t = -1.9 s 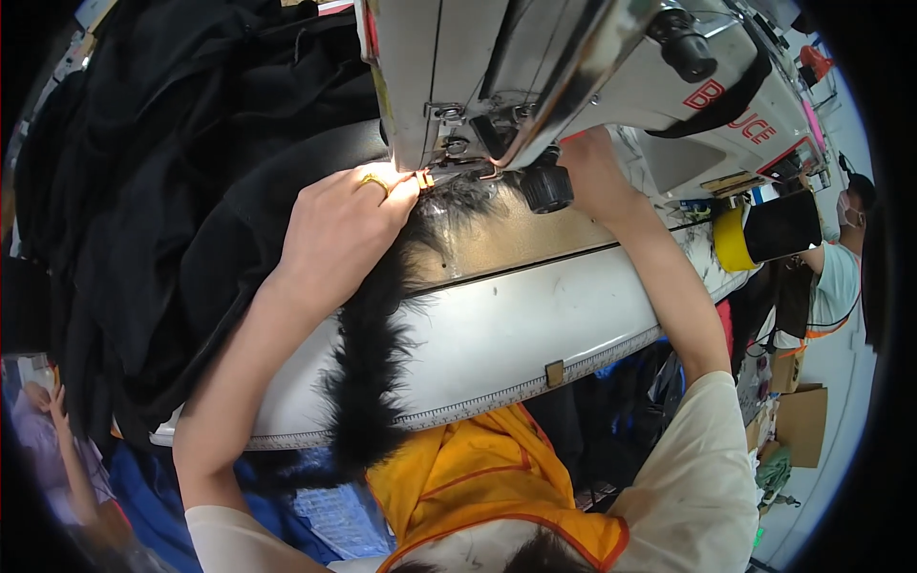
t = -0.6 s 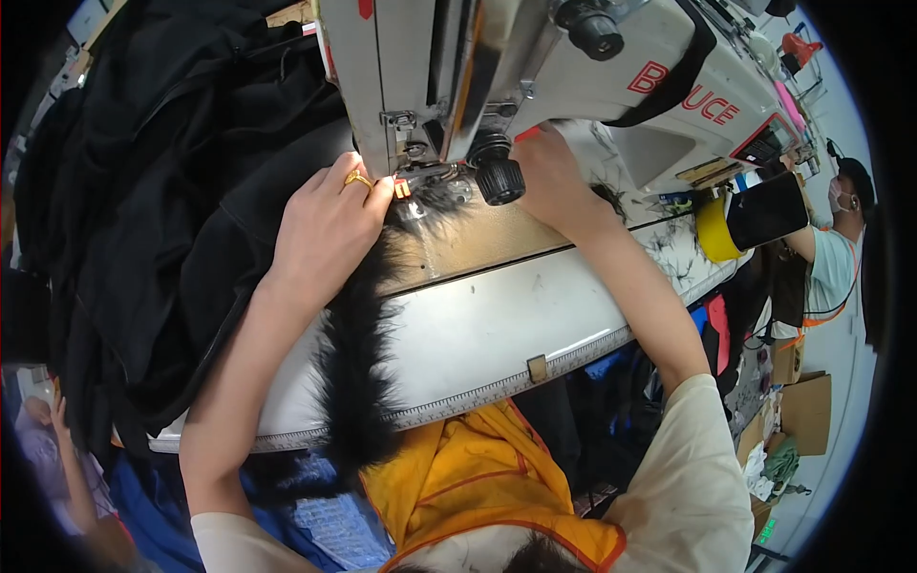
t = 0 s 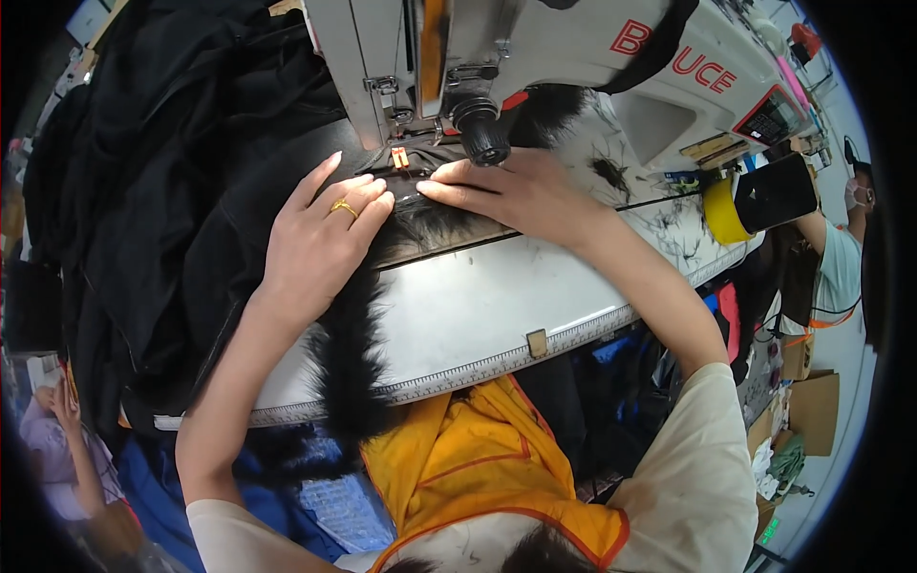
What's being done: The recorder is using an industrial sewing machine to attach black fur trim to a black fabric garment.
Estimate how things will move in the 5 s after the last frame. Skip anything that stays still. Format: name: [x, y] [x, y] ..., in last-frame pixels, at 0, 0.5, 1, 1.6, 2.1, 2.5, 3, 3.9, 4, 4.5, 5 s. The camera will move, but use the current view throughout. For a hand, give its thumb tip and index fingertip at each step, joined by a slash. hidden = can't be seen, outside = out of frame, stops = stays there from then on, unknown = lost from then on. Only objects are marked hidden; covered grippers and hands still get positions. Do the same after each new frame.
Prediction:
black fabric garment: [175, 179] [179, 174] [187, 175] [191, 179] [195, 175] [191, 176] [167, 172] [184, 161] [187, 162] [171, 171] [185, 187]
black fur trim strip: [351, 301] [352, 291] [356, 291] [354, 289] [352, 284] [353, 286] [337, 300] [353, 286] [355, 288] [353, 294] [348, 324]
left hand: [371, 217]/[381, 200] [373, 203]/[380, 189] [375, 196]/[379, 183] [375, 192]/[384, 174] [371, 183]/[378, 173] [368, 176]/[374, 169] [365, 201]/[378, 180] [379, 176]/[385, 166] [379, 176]/[384, 167] [359, 170]/[364, 165] [369, 239]/[388, 205]
right hand: [476, 198]/[433, 188] [469, 201]/[442, 191] [462, 189]/[441, 175] [462, 176]/[431, 163] [442, 178]/[452, 135] [448, 155]/[451, 136] [465, 173]/[425, 166] [507, 161]/[480, 146] [505, 158]/[482, 143] [492, 146]/[470, 134] [483, 210]/[441, 184]

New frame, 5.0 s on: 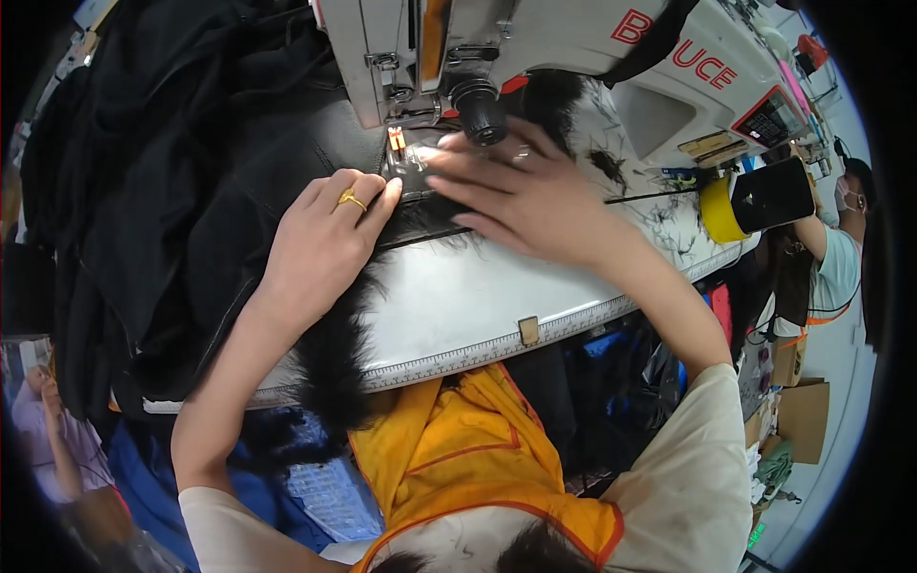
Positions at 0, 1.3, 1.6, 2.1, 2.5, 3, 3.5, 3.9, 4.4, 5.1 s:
black fabric garment: [183, 165] [174, 156] [164, 174] [160, 169] [190, 171] [188, 157] [194, 154] [179, 170] [182, 176] [184, 176]
black fur trim strip: [341, 308] [347, 272] [333, 302] [308, 291] [326, 295] [339, 274] [343, 268] [337, 281] [335, 283] [347, 299]
left hand: [366, 223]/[386, 190] [367, 160]/[374, 154] [347, 216]/[363, 176] [356, 162]/[363, 141] [381, 191]/[389, 172] [367, 177]/[379, 160] [365, 163]/[373, 149] [337, 195]/[354, 164] [369, 164]/[363, 159] [389, 200]/[384, 189]
right hand: [480, 198]/[440, 170] [487, 132]/[463, 112] [511, 174]/[473, 158] [487, 144]/[475, 127] [486, 160]/[438, 135] [495, 143]/[476, 129] [486, 154]/[482, 143] [495, 135]/[491, 132] [498, 135]/[453, 117] [471, 160]/[427, 150]

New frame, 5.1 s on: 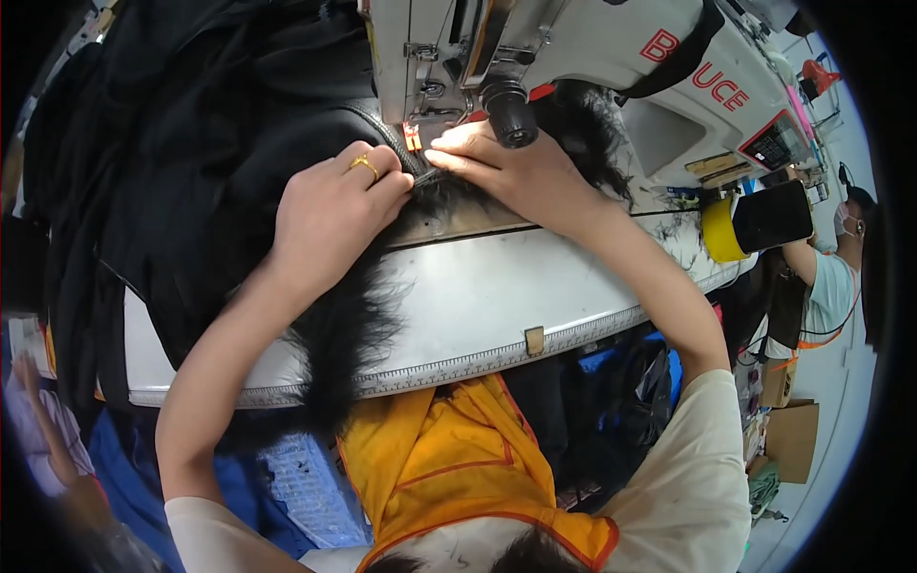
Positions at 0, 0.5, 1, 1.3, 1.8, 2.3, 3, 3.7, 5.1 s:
black fabric garment: [189, 158] [200, 134] [202, 138] [197, 139] [193, 138] [194, 160] [203, 137] [204, 135] [204, 47]
black fur trim strip: [348, 298] [354, 262] [352, 269] [352, 270] [359, 284] [366, 284] [361, 266] [357, 273] [332, 252]
left hand: [398, 199]/[395, 188] [379, 168]/[393, 152] [377, 159]/[388, 148] [372, 154]/[381, 146] [384, 192]/[396, 169] [373, 201]/[382, 185] [382, 170]/[391, 154] [361, 185]/[376, 162] [169, 93]/[206, 55]
right hand: [482, 165]/[439, 152] [502, 143]/[513, 145] [499, 131]/[504, 136] [501, 127]/[501, 127] [491, 147]/[477, 141] [483, 153]/[460, 147] [507, 136]/[496, 120] [493, 134]/[483, 119] [484, 216]/[453, 177]

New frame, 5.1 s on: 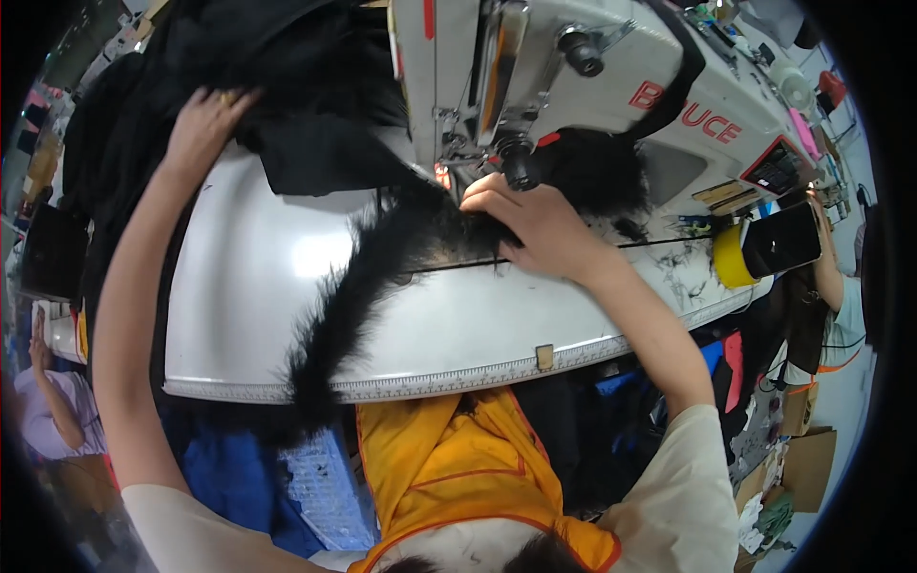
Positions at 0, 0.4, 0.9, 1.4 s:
black fabric garment: [251, 79] [249, 91] [240, 118] [250, 126]
black fur trim strip: [365, 269] [362, 271] [366, 303] [342, 298]
left hand: [216, 114]/[251, 81] [214, 159]/[261, 124] [407, 236]/[420, 215] [402, 226]/[405, 213]
right hand: [503, 243]/[475, 207] [494, 230]/[452, 210] [485, 229]/[456, 207] [487, 225]/[455, 209]

